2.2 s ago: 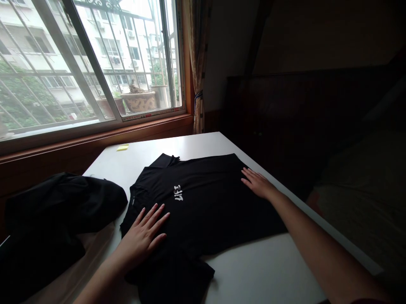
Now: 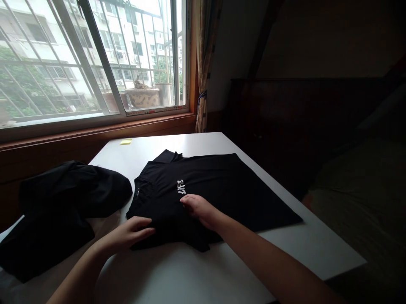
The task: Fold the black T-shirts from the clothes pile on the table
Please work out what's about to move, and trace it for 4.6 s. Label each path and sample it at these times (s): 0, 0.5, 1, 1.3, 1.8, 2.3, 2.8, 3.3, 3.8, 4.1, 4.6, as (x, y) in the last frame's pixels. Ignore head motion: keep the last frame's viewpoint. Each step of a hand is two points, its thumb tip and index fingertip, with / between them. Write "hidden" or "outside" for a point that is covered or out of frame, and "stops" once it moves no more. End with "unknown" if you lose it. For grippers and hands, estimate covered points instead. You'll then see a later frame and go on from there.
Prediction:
left hand: (155, 231)/(150, 234) (154, 225)/(154, 222) unknown
right hand: (181, 200)/(182, 205) (200, 230)/(191, 207) (199, 224)/(192, 210) (200, 222)/(194, 207) (201, 223)/(192, 208) (201, 222)/(193, 218) (197, 223)/(191, 223) (198, 242)/(196, 243) (200, 224)/(193, 223) (200, 225)/(189, 215) (214, 218)/(207, 203)

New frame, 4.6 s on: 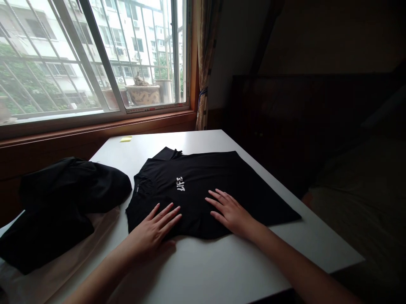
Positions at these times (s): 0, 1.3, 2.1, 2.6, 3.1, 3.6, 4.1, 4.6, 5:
black T-shirt with white and yellow print: (203, 188) (209, 206) (208, 207) (206, 207) (205, 207) (201, 207) stops
left hand: (174, 240)/(183, 217) (155, 266)/(168, 252) (165, 202)/(164, 187) (156, 176)/(156, 173) (149, 164)/(148, 164) (155, 162)/(153, 164) (159, 161)/(155, 160) (161, 163)/(158, 158) (159, 159)/(158, 159)
right hand: (212, 214)/(206, 199) (237, 226)/(240, 233) (231, 183)/(232, 173) (238, 174)/(236, 168) (193, 165)/(192, 161) (177, 157)/(182, 154) (178, 157)/(178, 148) stops

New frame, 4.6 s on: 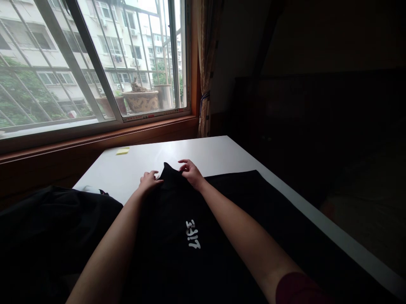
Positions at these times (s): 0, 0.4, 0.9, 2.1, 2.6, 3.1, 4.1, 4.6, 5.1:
left hand: (162, 180)/(158, 174) (160, 178)/(158, 177) (155, 189)/(156, 172) (148, 191)/(147, 192) (144, 191)/(144, 192) (173, 216)/(174, 211) (166, 202)/(161, 189) (159, 201)/(154, 189) (193, 196)/(191, 183)
right hand: (182, 174)/(179, 163) (185, 176)/(181, 165) (192, 184)/(184, 175) (193, 185)/(188, 180) (195, 186)/(189, 184) (194, 189)/(187, 188) (190, 194)/(184, 187) (206, 188)/(202, 178) (208, 192)/(201, 183)

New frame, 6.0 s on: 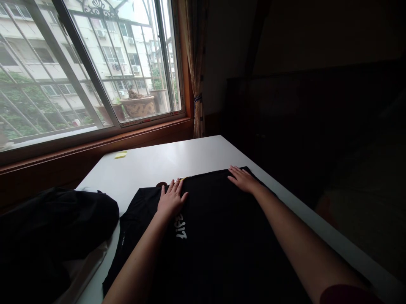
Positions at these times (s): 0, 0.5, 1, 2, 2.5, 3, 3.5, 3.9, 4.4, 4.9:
right hand: (228, 177)/(227, 169) (238, 171)/(236, 163) (210, 203)/(208, 188) (258, 188)/(256, 178) (258, 187)/(257, 178) (259, 187)/(256, 178) (263, 187)/(258, 181) stops

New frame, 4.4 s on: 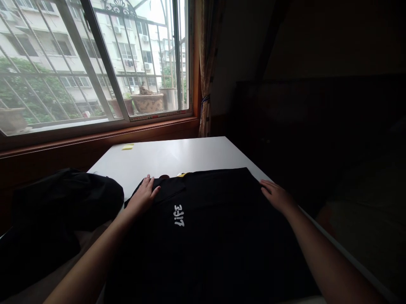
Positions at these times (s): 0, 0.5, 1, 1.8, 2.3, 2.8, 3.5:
left hand: (158, 188)/(153, 179) (156, 186)/(149, 178) (168, 187)/(166, 178) (155, 185)/(151, 177) (154, 187)/(156, 176) (187, 186)/(187, 175) (189, 188)/(190, 175)

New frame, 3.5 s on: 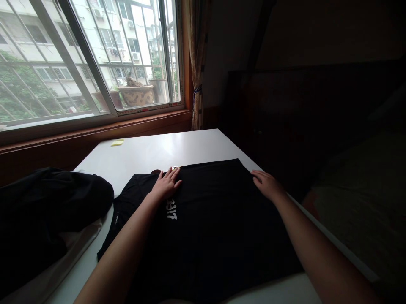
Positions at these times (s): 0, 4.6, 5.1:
black T-shirt with white and yellow print: (200, 218) (200, 229) (199, 208)
left hand: (182, 181)/(182, 168) (72, 266)/(81, 257) (132, 190)/(128, 189)

